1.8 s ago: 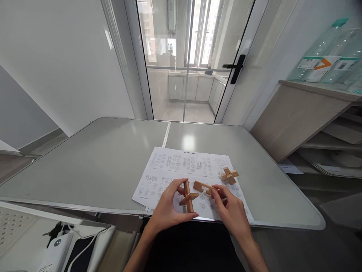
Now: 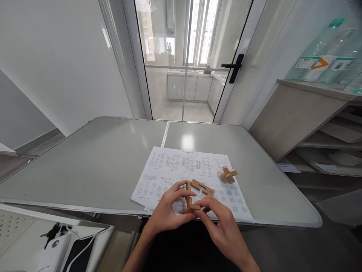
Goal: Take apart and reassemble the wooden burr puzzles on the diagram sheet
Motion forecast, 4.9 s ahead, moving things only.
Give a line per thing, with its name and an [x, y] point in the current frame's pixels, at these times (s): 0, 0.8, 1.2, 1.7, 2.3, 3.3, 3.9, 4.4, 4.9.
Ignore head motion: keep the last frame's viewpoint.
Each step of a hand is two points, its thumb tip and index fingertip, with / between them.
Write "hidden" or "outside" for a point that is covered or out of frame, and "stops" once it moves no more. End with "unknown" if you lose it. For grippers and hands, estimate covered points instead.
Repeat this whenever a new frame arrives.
brown wooden slat with closed slot: [189, 196] [192, 227] [209, 244] [220, 187] [213, 181] [202, 183] hidden hidden [176, 160]
brown wooden slat with narrow notch: [203, 187] [203, 187] [203, 187] [203, 187] [203, 187] [200, 190] [207, 192] [181, 165] [176, 165]
brown wooden slat with wide notch: [193, 206] [185, 215] [185, 215] [188, 200] [189, 194] [194, 196] [202, 199] hidden hidden
left hand: [197, 216]/[196, 196] [181, 192]/[178, 209] [180, 191]/[176, 207] [182, 185]/[181, 198] [188, 189]/[186, 184] [190, 193]/[189, 183] [212, 204]/[213, 191] [182, 171]/[182, 165] [178, 165]/[177, 160]
right hand: [197, 209]/[192, 210] [202, 210]/[195, 214] [214, 219]/[207, 227] [231, 184]/[228, 188] [221, 184]/[221, 184] [212, 189]/[207, 186] stops

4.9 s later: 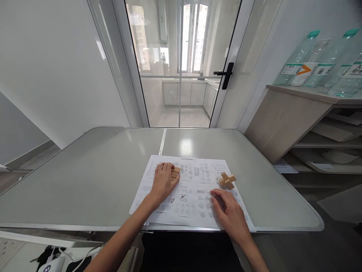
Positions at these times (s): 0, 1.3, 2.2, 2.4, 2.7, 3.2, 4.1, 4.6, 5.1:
brown wooden slat with closed slot: [175, 169] [164, 163] stops
brown wooden slat with narrow notch: [175, 175] [159, 168] stops
pale wooden block burr puzzle: [227, 181] [226, 181] [192, 203] [192, 203] [191, 202] [191, 201] [194, 207] stops
left hand: [177, 174]/[176, 169] [191, 198]/[194, 192] [199, 216]/[194, 197] [198, 214]/[195, 199] [197, 212]/[195, 199] [191, 200]/[196, 193] [194, 205]/[198, 202] [194, 204]/[199, 205] [196, 207]/[199, 210]
right hand: [214, 198]/[211, 194] [223, 183]/[226, 183] [200, 201]/[197, 203] [200, 202]/[196, 202] [200, 203]/[196, 198] [195, 217]/[196, 188] [195, 218]/[193, 197] [195, 221]/[192, 197] [192, 221]/[192, 198]

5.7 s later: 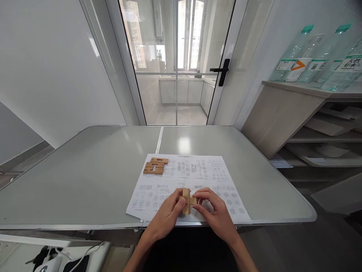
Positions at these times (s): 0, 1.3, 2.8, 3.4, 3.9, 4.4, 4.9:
pale wooden block burr puzzle: [187, 201] [188, 201] [184, 193] [188, 197] [190, 193] stops
left hand: [186, 198]/[191, 196] [196, 215]/[197, 191] [188, 203]/[180, 181] [192, 211]/[185, 185] [182, 195]/[175, 178] [186, 203]/[186, 182] [198, 208]/[195, 180]
right hand: [195, 203]/[193, 199] [192, 217]/[189, 191] [193, 199]/[192, 186] [196, 196]/[194, 199] [209, 185]/[205, 185] [201, 188]/[200, 182] [203, 190]/[197, 181]

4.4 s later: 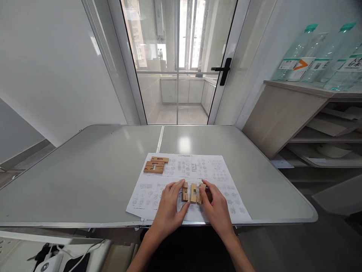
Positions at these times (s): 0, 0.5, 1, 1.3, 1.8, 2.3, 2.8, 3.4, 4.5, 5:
pale wooden block burr puzzle: [193, 193] [194, 193] [195, 192] [168, 187] [150, 181] stops
left hand: [187, 202]/[187, 181] [199, 207]/[196, 179] [202, 201]/[199, 186] [176, 190]/[170, 177] [157, 179]/[146, 175] [163, 188]/[157, 184] [172, 202]/[159, 211] [169, 206]/[157, 212] stops
right hand: [201, 187]/[200, 181] [204, 189]/[198, 180] [205, 188]/[201, 181] [204, 189]/[201, 182] [203, 189]/[199, 185] [202, 189]/[198, 189] [196, 193]/[196, 207] stops

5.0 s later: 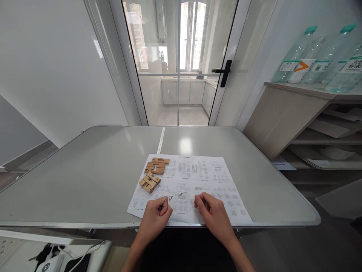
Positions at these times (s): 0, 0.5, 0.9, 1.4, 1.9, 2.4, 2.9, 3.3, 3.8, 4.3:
left hand: [168, 208]/[158, 213] [169, 208]/[158, 213] [169, 208]/[158, 213] [169, 208]/[159, 213] [169, 208]/[159, 213] [169, 208]/[159, 213] [169, 206]/[159, 214] [169, 206]/[159, 214] [171, 203]/[161, 212] [182, 186]/[178, 174]

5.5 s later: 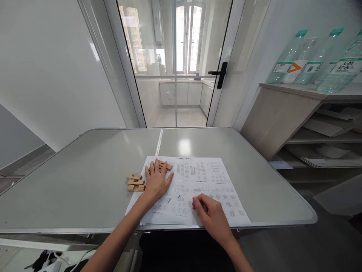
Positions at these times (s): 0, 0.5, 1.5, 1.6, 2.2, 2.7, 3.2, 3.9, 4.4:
brown wooden slat with closed slot: [165, 165] [184, 182] [181, 183] [181, 183] [183, 184] [183, 178] [181, 181] stops
brown wooden slat with narrow notch: [159, 168] [178, 186] [175, 190] stops
brown wooden slat with wide notch: hidden hidden [169, 195] [168, 195] [168, 195] [163, 195] [162, 193] [176, 189] [175, 189]
left hand: [171, 173]/[167, 162] [184, 190]/[186, 175] [179, 205]/[174, 178] [177, 205]/[172, 179] [174, 206]/[171, 182] [166, 198]/[164, 186] [164, 195]/[161, 198] [174, 192]/[177, 198] [172, 191]/[175, 197]
right hand: [194, 197]/[195, 211] [193, 198]/[194, 211] [184, 192]/[183, 189] [182, 193]/[182, 191] [185, 191]/[186, 186] [187, 184]/[186, 189] [187, 188]/[185, 193] stops

